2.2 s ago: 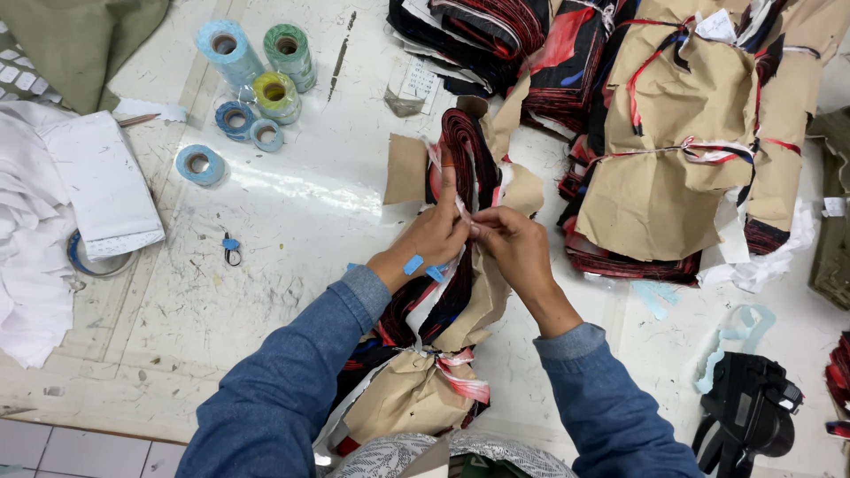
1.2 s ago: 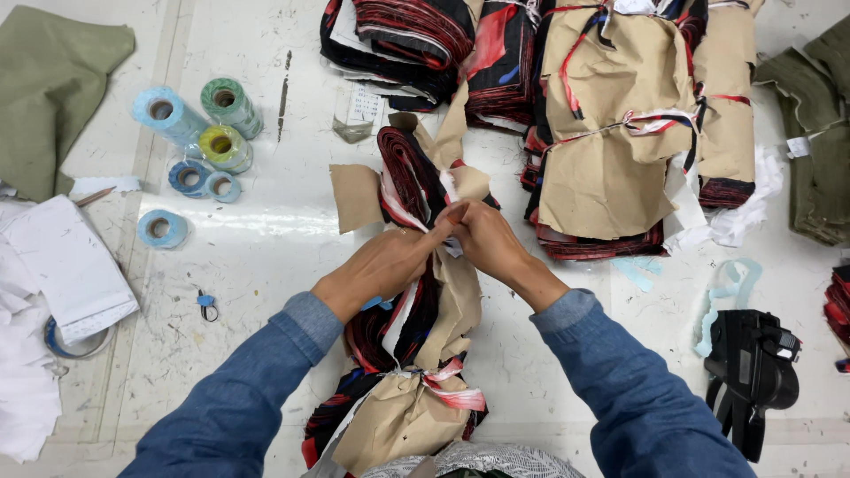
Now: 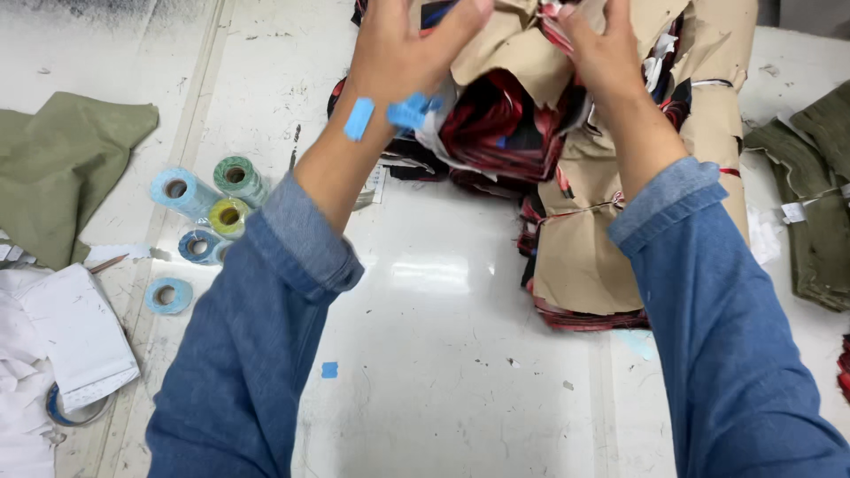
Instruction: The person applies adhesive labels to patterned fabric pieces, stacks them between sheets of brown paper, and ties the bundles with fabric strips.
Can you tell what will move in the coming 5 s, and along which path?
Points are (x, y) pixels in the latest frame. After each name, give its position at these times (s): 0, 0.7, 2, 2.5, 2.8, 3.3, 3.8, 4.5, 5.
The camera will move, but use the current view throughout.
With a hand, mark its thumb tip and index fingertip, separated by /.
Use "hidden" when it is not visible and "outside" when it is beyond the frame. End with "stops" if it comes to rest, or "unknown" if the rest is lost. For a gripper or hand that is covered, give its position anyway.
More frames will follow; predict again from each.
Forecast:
red-black fabric bundle in crumpled brown paper: (511, 73) (513, 161) stops
long red-black fabric stack with brown paper cover: (845, 365) (845, 365) outside outside outside (591, 450) (406, 401) (435, 391) (463, 371)
red, black and white fabric strip: hidden outside outside outside outside (651, 421) (393, 345) (464, 299) (506, 314)
red, black and white fabric strip: hidden outside outside outside outside outside (464, 420) stops
right hand: (565, 11)/outside outside/(676, 453) outside outside unknown

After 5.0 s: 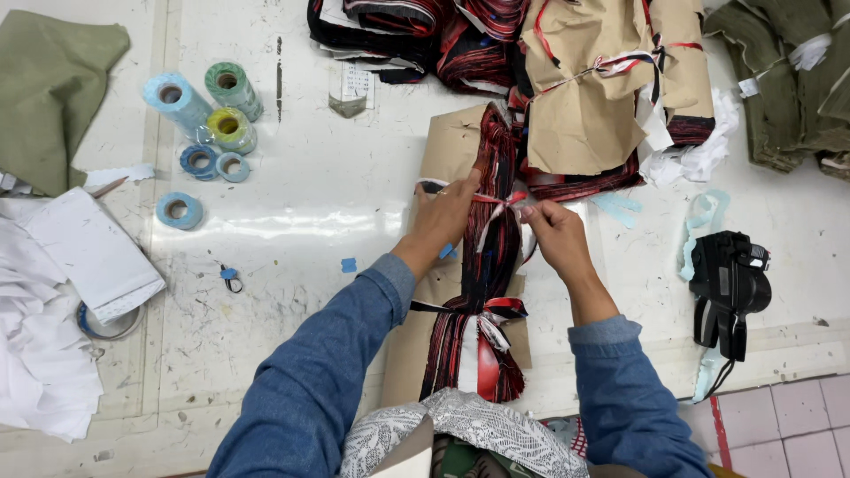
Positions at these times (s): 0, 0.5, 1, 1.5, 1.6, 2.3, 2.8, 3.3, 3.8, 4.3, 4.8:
red, black and white fabric strip: (498, 200) (497, 203) (540, 177) (335, 176) (329, 189) stops
red, black and white fabric strip: (475, 309) (475, 309) (475, 309) (475, 309) (475, 309) (488, 304) (473, 295) (535, 299) (439, 273) (236, 272) (236, 272)
left hand: (462, 205)/(477, 169) (480, 202)/(498, 157) (519, 199)/(513, 191) (282, 129)/(225, 98) (316, 189)/(277, 150) (485, 320)/(491, 281) (472, 291)/(445, 252) (464, 311)/(455, 259) (442, 273)/(421, 223) (418, 328)/(362, 289) (408, 338)/(387, 302)
right hand: (527, 204)/(525, 212) (493, 207)/(502, 226) (617, 191)/(610, 176) (616, 248)/(633, 239) (562, 299)/(561, 292) (531, 322)/(532, 295) (526, 306)/(516, 294) (627, 298)/(631, 313) (490, 345)/(485, 303) (487, 178)/(515, 143) (491, 232)/(485, 216)

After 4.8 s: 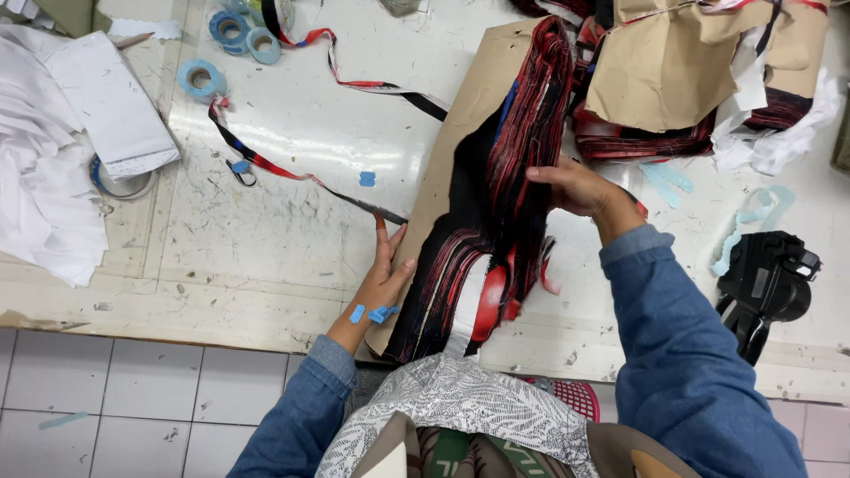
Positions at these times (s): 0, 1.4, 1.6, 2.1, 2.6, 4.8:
long red-black fabric stack with brown paper cover: (481, 193) (436, 191) (432, 190) (428, 193) (432, 199) (519, 180)
left hand: (414, 256)/(399, 218) (348, 237)/(283, 163) (456, 250)/(447, 178) (393, 282)/(403, 211) (445, 364)/(444, 270) (411, 312)/(403, 287)
right hand: (526, 167)/(522, 152) (398, 323)/(406, 263) (393, 341)/(409, 300) (468, 264)/(478, 260) (474, 296)/(480, 286) outside

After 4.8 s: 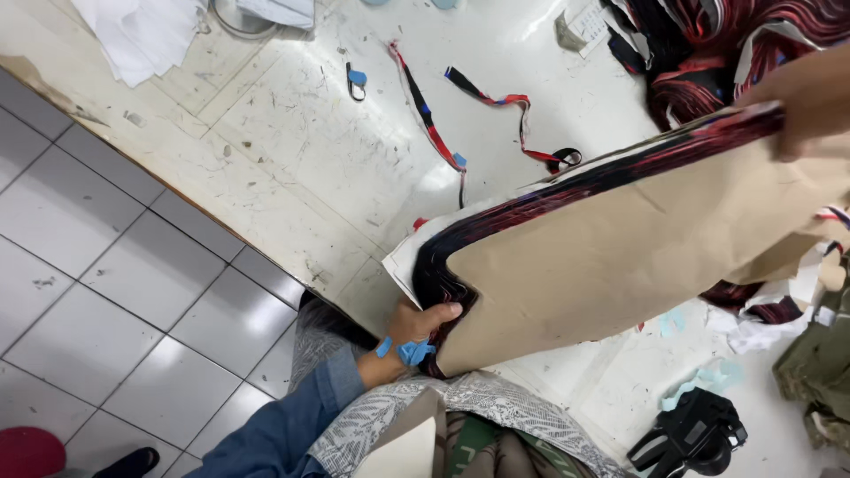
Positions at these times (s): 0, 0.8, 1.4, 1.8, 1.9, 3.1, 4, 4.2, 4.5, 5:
long red-black fabric stack with brown paper cover: (598, 246) (521, 232) (511, 228) (514, 223) (515, 225) (527, 212) (521, 216) (521, 216) (525, 209) (544, 205)
small white paper tag: hidden hidden hidden hidden hidden hidden (465, 265) (496, 260) (569, 349) (590, 377)
left hand: (458, 305)/(453, 278) (446, 286)/(456, 250) (453, 297)/(506, 243) (466, 289)/(505, 272) (466, 290)/(506, 271) (524, 227)/(525, 200) (494, 232)/(526, 214) (460, 264)/(494, 227) (526, 223)/(569, 232) (535, 211)/(610, 213)
right hand: (791, 153)/(747, 137) (506, 305)/(539, 277) (469, 327)/(478, 329) (488, 315)/(488, 319) (486, 313)/(483, 322) (498, 309)/(503, 302) (490, 256)/(499, 236) (518, 246)/(517, 244) (570, 341)/(615, 349) (472, 290)/(515, 277)

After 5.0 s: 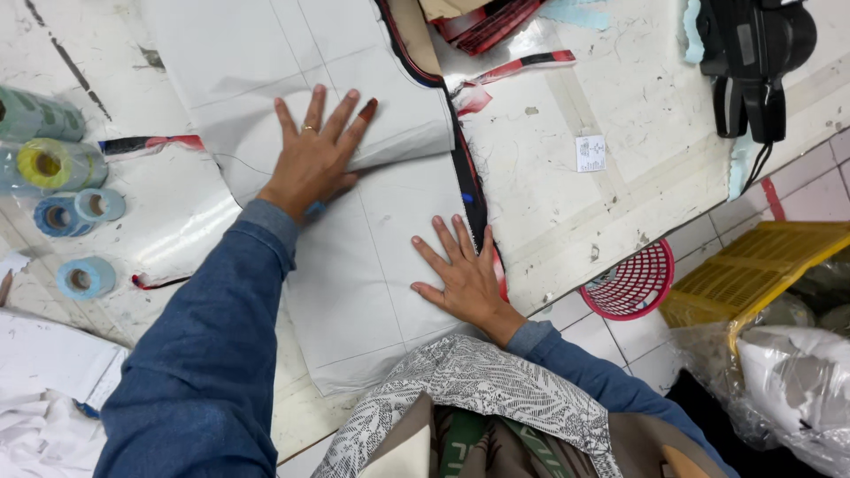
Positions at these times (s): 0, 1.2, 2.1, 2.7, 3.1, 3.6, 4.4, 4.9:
long red-black fabric stack with brown paper cover: (352, 166) (355, 184) (330, 196) (348, 179) (329, 196) (344, 170) (349, 159) (360, 139)
left hand: (355, 180)/(374, 106) (437, 348)/(407, 290) (312, 296)/(239, 293) (317, 295)/(303, 265) (250, 297)/(181, 304) (354, 235)/(275, 196) (392, 207)/(352, 137) (441, 96)/(366, 27)
right hand: (412, 285)/(414, 238) (471, 317)/(476, 309) (376, 283)/(359, 274) (376, 246)/(372, 223) (340, 256)/(321, 205) (321, 164)/(304, 109) (449, 147)/(454, 125) (414, 163)/(415, 149)

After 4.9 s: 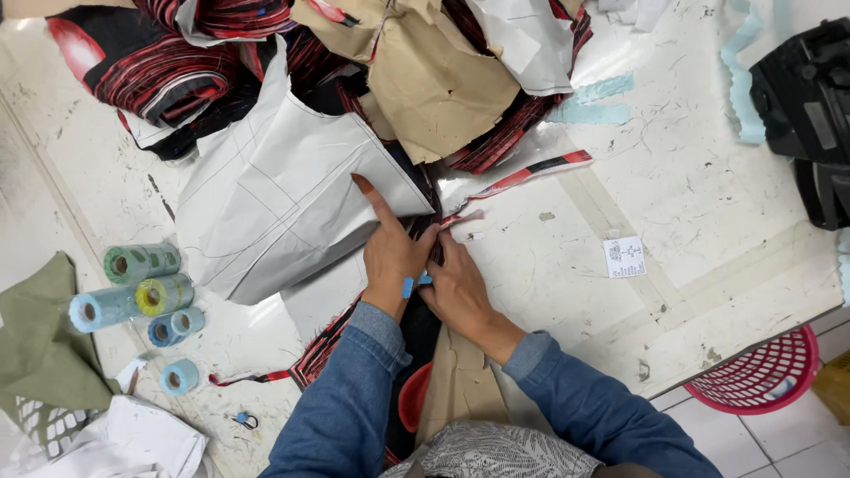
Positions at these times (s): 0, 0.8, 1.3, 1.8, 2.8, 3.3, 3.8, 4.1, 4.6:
long red-black fabric stack with brown paper cover: (372, 266) (368, 273) (361, 291) (352, 407) stops
black label gun: (810, 113) (810, 113) (810, 113) outside outside (555, 456) outside outside outside
left hand: (438, 227)/(360, 182) (415, 224)/(364, 175) (372, 349)/(323, 324) (421, 416)/(381, 376) outside/(612, 387) (540, 423)/(557, 427) (534, 449)/(553, 463) (542, 435)/(559, 445) (538, 442)/(556, 452)
right hand: (425, 282)/(425, 268) (456, 257)/(447, 240) (541, 310)/(538, 287) (833, 203)/outside outside/(674, 386) (599, 287)/(579, 256) outside outside outside

